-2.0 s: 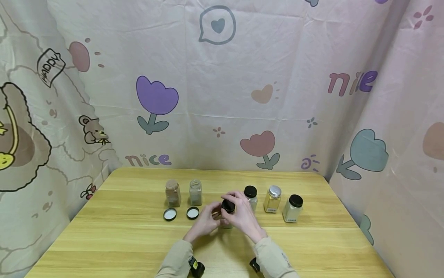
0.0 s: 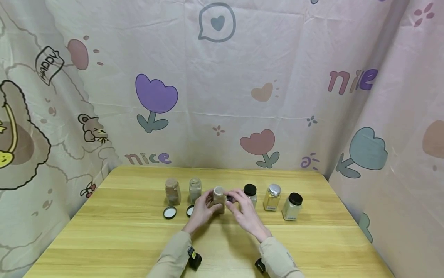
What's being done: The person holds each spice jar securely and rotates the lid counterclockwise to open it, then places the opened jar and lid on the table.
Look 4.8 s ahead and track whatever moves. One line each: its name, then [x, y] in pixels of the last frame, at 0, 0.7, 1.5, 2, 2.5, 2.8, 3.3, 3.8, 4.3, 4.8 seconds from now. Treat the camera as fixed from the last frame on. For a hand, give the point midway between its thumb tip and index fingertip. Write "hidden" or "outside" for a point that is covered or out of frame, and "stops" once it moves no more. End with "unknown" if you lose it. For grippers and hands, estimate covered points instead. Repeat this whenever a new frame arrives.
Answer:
glass jar of brown spice: [219, 201] [218, 193] stops
black lid with white lining: [231, 198] [227, 207] [218, 211] stops
glass jar of pale gray spice: [251, 199] [251, 199] [251, 199] [251, 199] [251, 199] [251, 199] [251, 199] [247, 201] [248, 202] [242, 205]
left hand: [214, 199] [207, 195] [199, 199] [199, 199] [199, 199] [200, 200] [200, 199] [200, 199] [201, 199] [205, 199]
right hand: [220, 200] [219, 209] [211, 214] [211, 212] [214, 210] [217, 203] [239, 188] [248, 192] [249, 194] [241, 199]

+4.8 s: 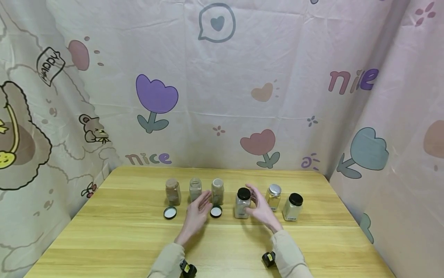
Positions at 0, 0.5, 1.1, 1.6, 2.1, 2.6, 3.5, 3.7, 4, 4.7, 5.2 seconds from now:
glass jar of pale gray spice: [242, 205] [237, 209] [234, 215] stops
black lid with white lining: [243, 194] [238, 198] [235, 202] stops
left hand: [205, 199] [203, 195] [231, 199] [235, 202] [236, 203] [238, 203] [235, 204] stops
right hand: [241, 199] [233, 207] [231, 212] stops

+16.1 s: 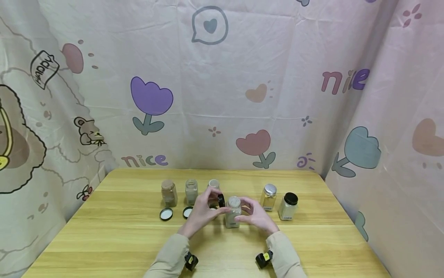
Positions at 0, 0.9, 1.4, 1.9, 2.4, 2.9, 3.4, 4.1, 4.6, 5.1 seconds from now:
glass jar of pale gray spice: [233, 213] [236, 203] [236, 198] [235, 193] stops
black lid with white lining: [221, 202] [221, 210] [225, 212] [230, 212] [233, 212] stops
silver-lidded jar of yellow spice: [268, 198] [268, 198] [268, 198] [268, 198] [268, 198] [268, 198] [268, 198] [264, 200] [262, 207] [249, 215]
left hand: [222, 204] [222, 213] [225, 215] [228, 214] [230, 215] [231, 215] [228, 214] [215, 206] stops
right hand: [230, 211] [233, 202] [233, 196] [232, 191] [238, 189] [246, 184] [260, 184] [261, 194] [258, 203] [243, 212]

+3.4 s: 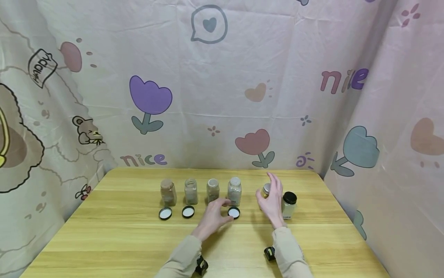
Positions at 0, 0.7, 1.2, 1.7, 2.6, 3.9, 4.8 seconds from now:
silver-lidded jar of yellow spice: [266, 194] [263, 199] [261, 206] [248, 214] [229, 217] [223, 217] [223, 218]
left hand: [227, 213] [215, 205] [213, 205] [213, 205] [221, 207] [225, 209] [222, 206]
right hand: [259, 183] [261, 193] [257, 202] [242, 211] [226, 220] [219, 221] [218, 220]

